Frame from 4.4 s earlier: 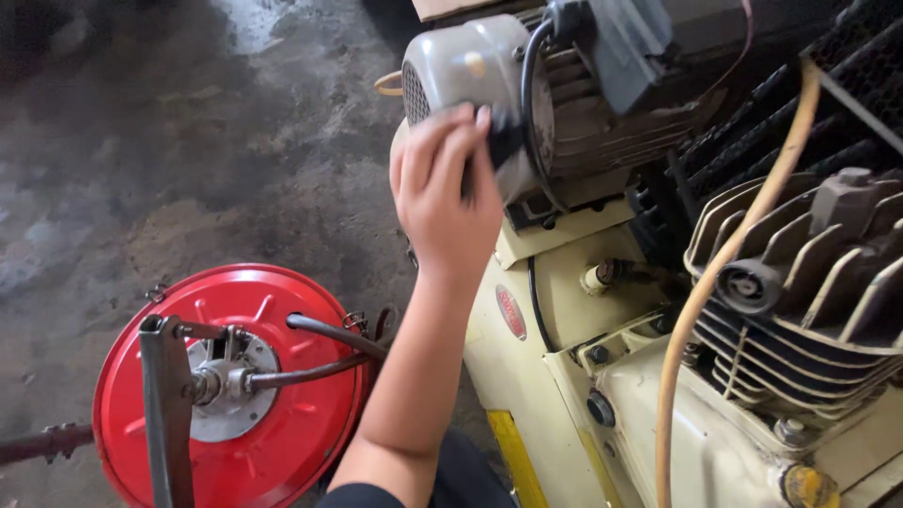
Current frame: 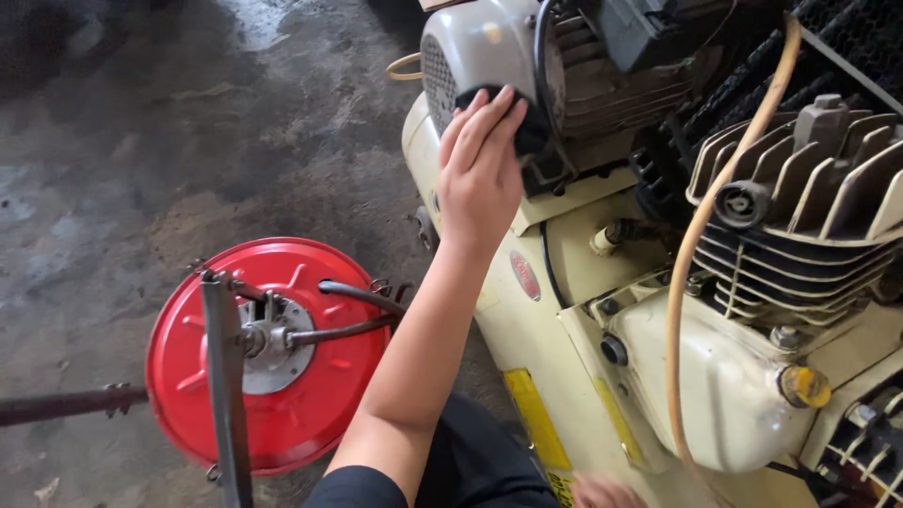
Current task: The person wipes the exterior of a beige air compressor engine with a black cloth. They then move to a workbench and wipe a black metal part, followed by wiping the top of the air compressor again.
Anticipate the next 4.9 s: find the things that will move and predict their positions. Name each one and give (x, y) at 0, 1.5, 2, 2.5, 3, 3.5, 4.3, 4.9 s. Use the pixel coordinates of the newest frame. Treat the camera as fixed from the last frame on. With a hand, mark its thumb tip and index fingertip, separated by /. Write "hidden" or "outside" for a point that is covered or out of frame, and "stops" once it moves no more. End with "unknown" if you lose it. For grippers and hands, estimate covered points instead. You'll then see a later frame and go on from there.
black cloth: (519, 124) (621, 482) (616, 495) outside hidden hidden hidden outside
left hand: (505, 133)/(519, 102) (623, 496)/(656, 494) outside outside unknown

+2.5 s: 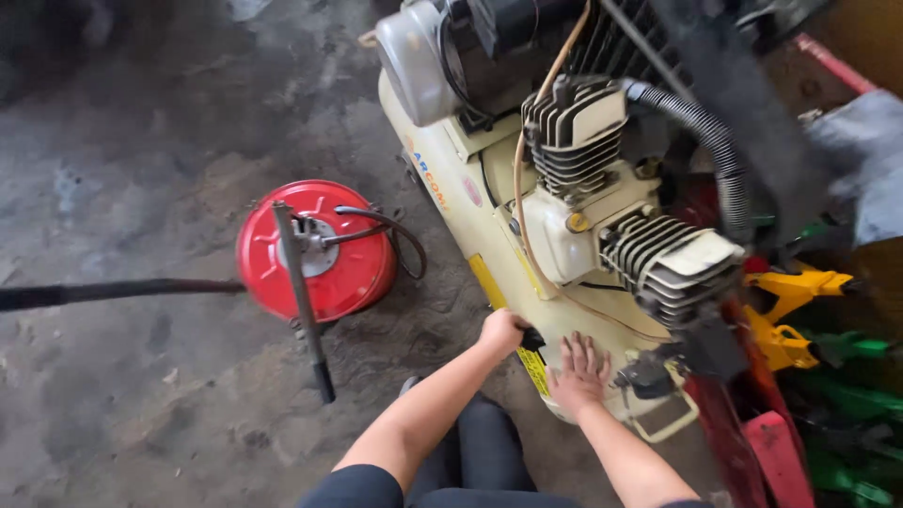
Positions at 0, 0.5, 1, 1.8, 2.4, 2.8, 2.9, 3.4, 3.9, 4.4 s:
black cloth: (529, 337) outside outside outside (201, 356) (224, 271) (200, 218) (313, 120) (477, 55) (597, 48)
left hand: (518, 333)/(527, 324) outside/(466, 488) outside outside (103, 363)/(157, 348) (112, 163)/(142, 174) (120, 126)/(146, 138) (291, 42)/(302, 55) (410, 83)/(413, 97) (512, 44)/(513, 52)
right hand: (548, 368)/(564, 334) outside/(460, 494) outside outside (224, 346)/(219, 339) (225, 270)/(245, 268) (196, 222)/(217, 217) (322, 123)/(335, 115) (477, 41)/(483, 61) (583, 43)/(604, 53)

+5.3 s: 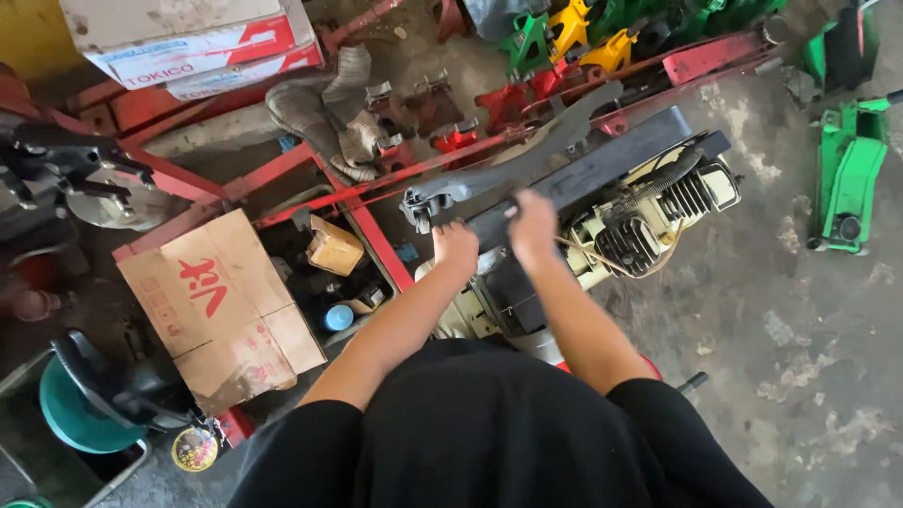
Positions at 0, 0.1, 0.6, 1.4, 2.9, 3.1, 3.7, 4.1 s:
black cloth: (514, 212) (488, 225) (545, 191) (511, 215) (484, 235) (510, 220) (480, 237) (548, 191)
right hand: (520, 213)/(517, 193) (503, 226)/(497, 207) (548, 192)/(544, 186) (517, 219)/(513, 217) (490, 250)/(482, 237) (515, 237)/(504, 224) (485, 249)/(479, 238) (546, 196)/(545, 188)

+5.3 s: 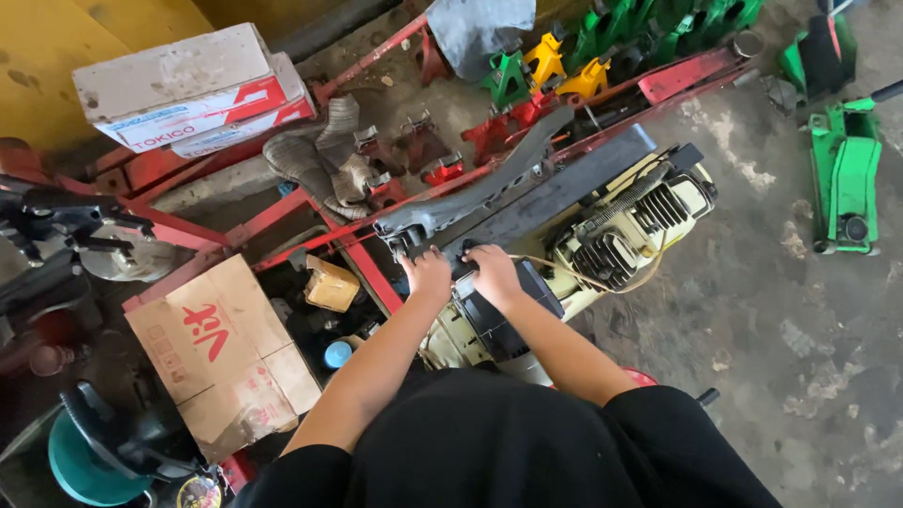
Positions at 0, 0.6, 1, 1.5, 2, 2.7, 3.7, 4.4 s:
black cloth: (468, 254) (558, 195) (509, 237) (543, 209) (542, 217) (497, 246) (522, 204) (465, 250)
right hand: (479, 268)/(468, 257) (554, 200)/(554, 193) (511, 247)/(505, 237) (543, 210)/(542, 205) (541, 217)/(540, 214) (499, 253)/(494, 244) (526, 207)/(519, 200) (476, 267)/(465, 253)

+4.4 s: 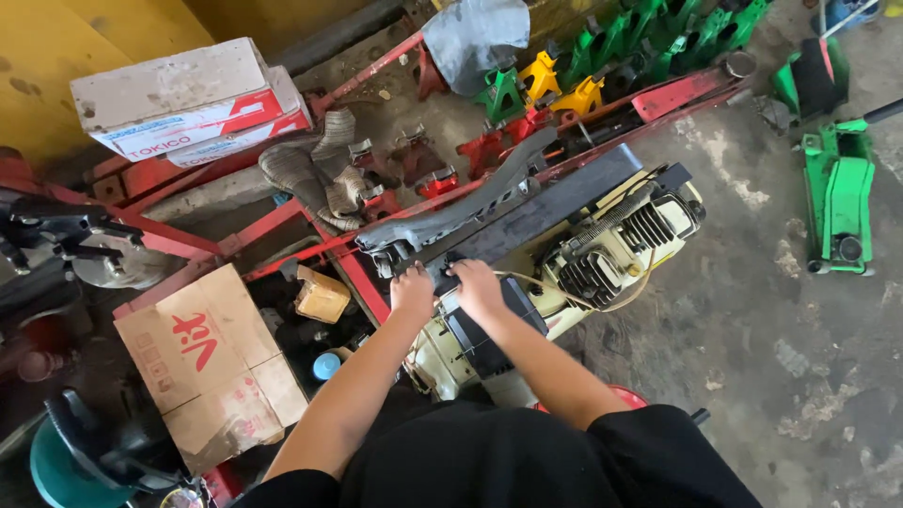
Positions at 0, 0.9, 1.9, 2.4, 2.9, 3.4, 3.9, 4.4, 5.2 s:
black cloth: (451, 268) (445, 292) (376, 230) (443, 203) (463, 202) (433, 203) (431, 208) (505, 152) (493, 172)
left hand: (436, 299)/(414, 261) (403, 333)/(385, 303) (379, 237)/(362, 214) (381, 240)/(358, 214) (381, 237)/(363, 217) stops
right hand: (463, 285)/(451, 271) (457, 303)/(445, 295) (385, 231)/(374, 221) (455, 212)/(444, 200) (475, 204)/(468, 198) (439, 217)/(437, 194) (453, 224)/(434, 201) (514, 166)/(508, 147) (496, 180)/(491, 162)

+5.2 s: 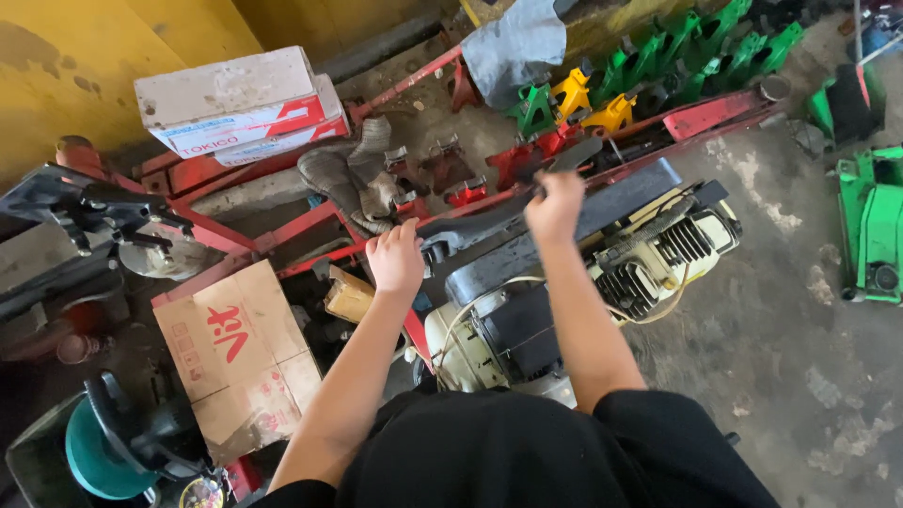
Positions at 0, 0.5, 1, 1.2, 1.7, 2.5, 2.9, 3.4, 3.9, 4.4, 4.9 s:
black cloth: (538, 186) (484, 217) (474, 219) (446, 224) (535, 185) (541, 188) (450, 231) (543, 196) (434, 243) (539, 178) (580, 138)
right hand: (540, 194)/(537, 176) (503, 228)/(491, 206) (494, 228)/(484, 206) (460, 243)/(449, 221) (546, 196)/(541, 181) (548, 197)/(548, 188) (467, 248)/(458, 229) (550, 204)/(547, 191) (444, 261)/(436, 247) (550, 192)/(545, 181) (588, 154)/(593, 145)

